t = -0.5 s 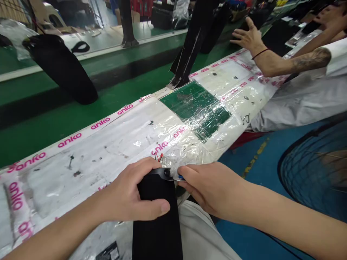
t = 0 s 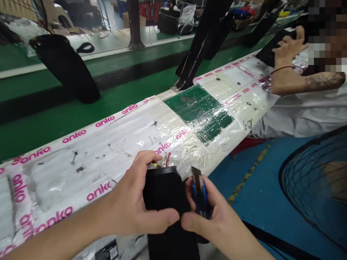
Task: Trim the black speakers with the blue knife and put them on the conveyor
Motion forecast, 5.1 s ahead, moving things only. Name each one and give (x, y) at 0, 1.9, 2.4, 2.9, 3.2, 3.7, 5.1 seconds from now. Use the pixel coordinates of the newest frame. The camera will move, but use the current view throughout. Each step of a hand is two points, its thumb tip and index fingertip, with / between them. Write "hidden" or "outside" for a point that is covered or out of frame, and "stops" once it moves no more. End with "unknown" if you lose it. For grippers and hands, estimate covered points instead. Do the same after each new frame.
blue utility knife: (200, 195) hidden hidden (192, 193) (185, 190) (184, 192) (216, 205)
black cylindrical speaker: (167, 215) outside outside outside outside outside hidden
black cylindrical speaker: (68, 69) (48, 81) (115, 189) (150, 216) (152, 205) (149, 188) (163, 207)
left hand: (171, 209)/(162, 160) (18, 63)/(1, 48) (101, 172)/(94, 128) (171, 224)/(162, 171) (161, 209)/(166, 172) (164, 209)/(165, 172) (166, 197)/(163, 172)

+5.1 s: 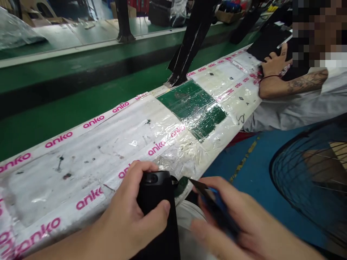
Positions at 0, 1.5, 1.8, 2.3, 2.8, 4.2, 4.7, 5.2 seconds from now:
blue utility knife: (214, 206) (190, 201) (186, 197) (205, 201) (218, 191) (176, 201) stops
black cylindrical speaker: (157, 219) (163, 218) (164, 216) (171, 225) (160, 226) (152, 216) (153, 215) (154, 214)
left hand: (162, 201)/(159, 174) (168, 242)/(161, 179) (170, 238)/(162, 180) (179, 241)/(166, 190) (164, 228)/(152, 195) (164, 237)/(145, 194) (165, 233)/(144, 195) (165, 227)/(147, 195)
right hand: (185, 220)/(183, 195) (203, 202)/(183, 189) (206, 203)/(185, 193) (219, 203)/(204, 202) (226, 182)/(210, 178) (188, 205)/(171, 189) unknown

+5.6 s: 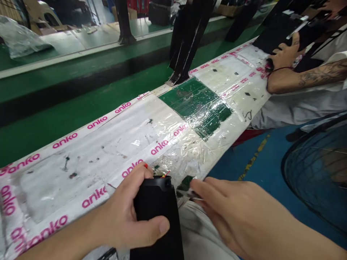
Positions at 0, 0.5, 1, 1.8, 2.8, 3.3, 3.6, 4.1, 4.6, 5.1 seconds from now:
blue utility knife: (195, 196) (181, 199) (180, 201) (181, 202) (204, 207) (213, 201) (195, 214) (186, 205) (186, 213) (185, 217)
black cylindrical speaker: (157, 219) (156, 220) (155, 218) (155, 216) (165, 220) (178, 216) (151, 226) (143, 235) stops
left hand: (166, 217)/(153, 192) (167, 224)/(149, 196) (167, 225)/(149, 196) (168, 223)/(149, 194) (168, 210)/(150, 173) (166, 220)/(158, 171) (164, 234)/(158, 180) (159, 243)/(154, 189) (163, 240)/(156, 190) (165, 242)/(155, 191)
right hand: (207, 193)/(190, 192) (197, 204)/(175, 189) (206, 213)/(178, 193) (204, 215)/(179, 200) (177, 238)/(184, 188) (201, 212)/(197, 182) (186, 242)/(180, 200) (195, 202)/(177, 191) (198, 207)/(177, 193) (206, 218)/(179, 198)

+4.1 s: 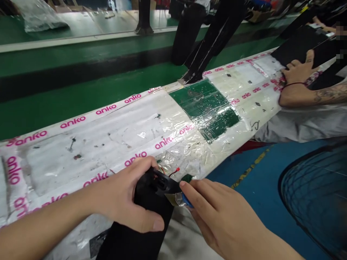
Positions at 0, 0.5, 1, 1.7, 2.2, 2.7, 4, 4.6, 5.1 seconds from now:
blue utility knife: (186, 200) (185, 207) (184, 210) (185, 211) (185, 211) (185, 212) (186, 201) (186, 205) (185, 204)
black cylindrical speaker: (142, 220) (142, 220) (141, 221) (142, 222) (141, 221) (142, 220) (153, 216) (150, 225) (151, 219)
left hand: (158, 229)/(156, 180) (162, 227)/(158, 181) (164, 229)/(157, 182) (164, 228)/(156, 184) (164, 227)/(155, 184) (163, 226)/(157, 183) (169, 209)/(157, 187) (170, 226)/(154, 189) (170, 226)/(155, 186)
right hand: (195, 199)/(178, 186) (197, 203)/(179, 187) (204, 214)/(181, 192) (204, 219)/(180, 193) (203, 220)/(180, 193) (202, 222)/(180, 193) (209, 222)/(186, 205) (203, 211)/(188, 205) (205, 213)/(186, 203)

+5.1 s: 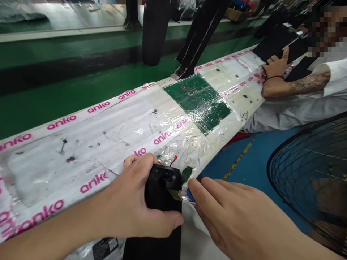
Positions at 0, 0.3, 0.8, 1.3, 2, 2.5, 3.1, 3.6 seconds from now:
blue utility knife: (190, 195) (189, 192) (192, 193) (225, 207) (210, 187) (197, 200) (190, 190) (187, 180)
black cylindrical speaker: (158, 215) (159, 214) (162, 217) (160, 213) (174, 204) (168, 205) (166, 202) (166, 201)
left hand: (178, 219)/(158, 182) (175, 214)/(158, 182) (180, 211)/(161, 185) (174, 204)/(152, 184) (169, 206)/(159, 168) (183, 214)/(165, 170) (183, 215)/(166, 170) (178, 211)/(165, 173)
right hand: (210, 201)/(191, 194) (212, 205)/(189, 192) (224, 212)/(207, 208) (199, 215)/(194, 192) (192, 195)/(192, 173) (206, 195)/(186, 183) (214, 198)/(185, 177) (208, 186)/(184, 174)

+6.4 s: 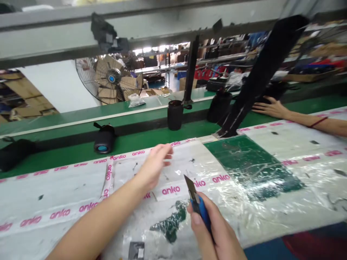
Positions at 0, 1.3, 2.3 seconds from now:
blue utility knife: (200, 207) (175, 210) (179, 207)
left hand: (168, 143)/(169, 148) (184, 145)/(187, 156) (186, 145)/(188, 155)
right hand: (196, 211)/(191, 191) (179, 220)/(175, 197) (180, 215)/(177, 192)

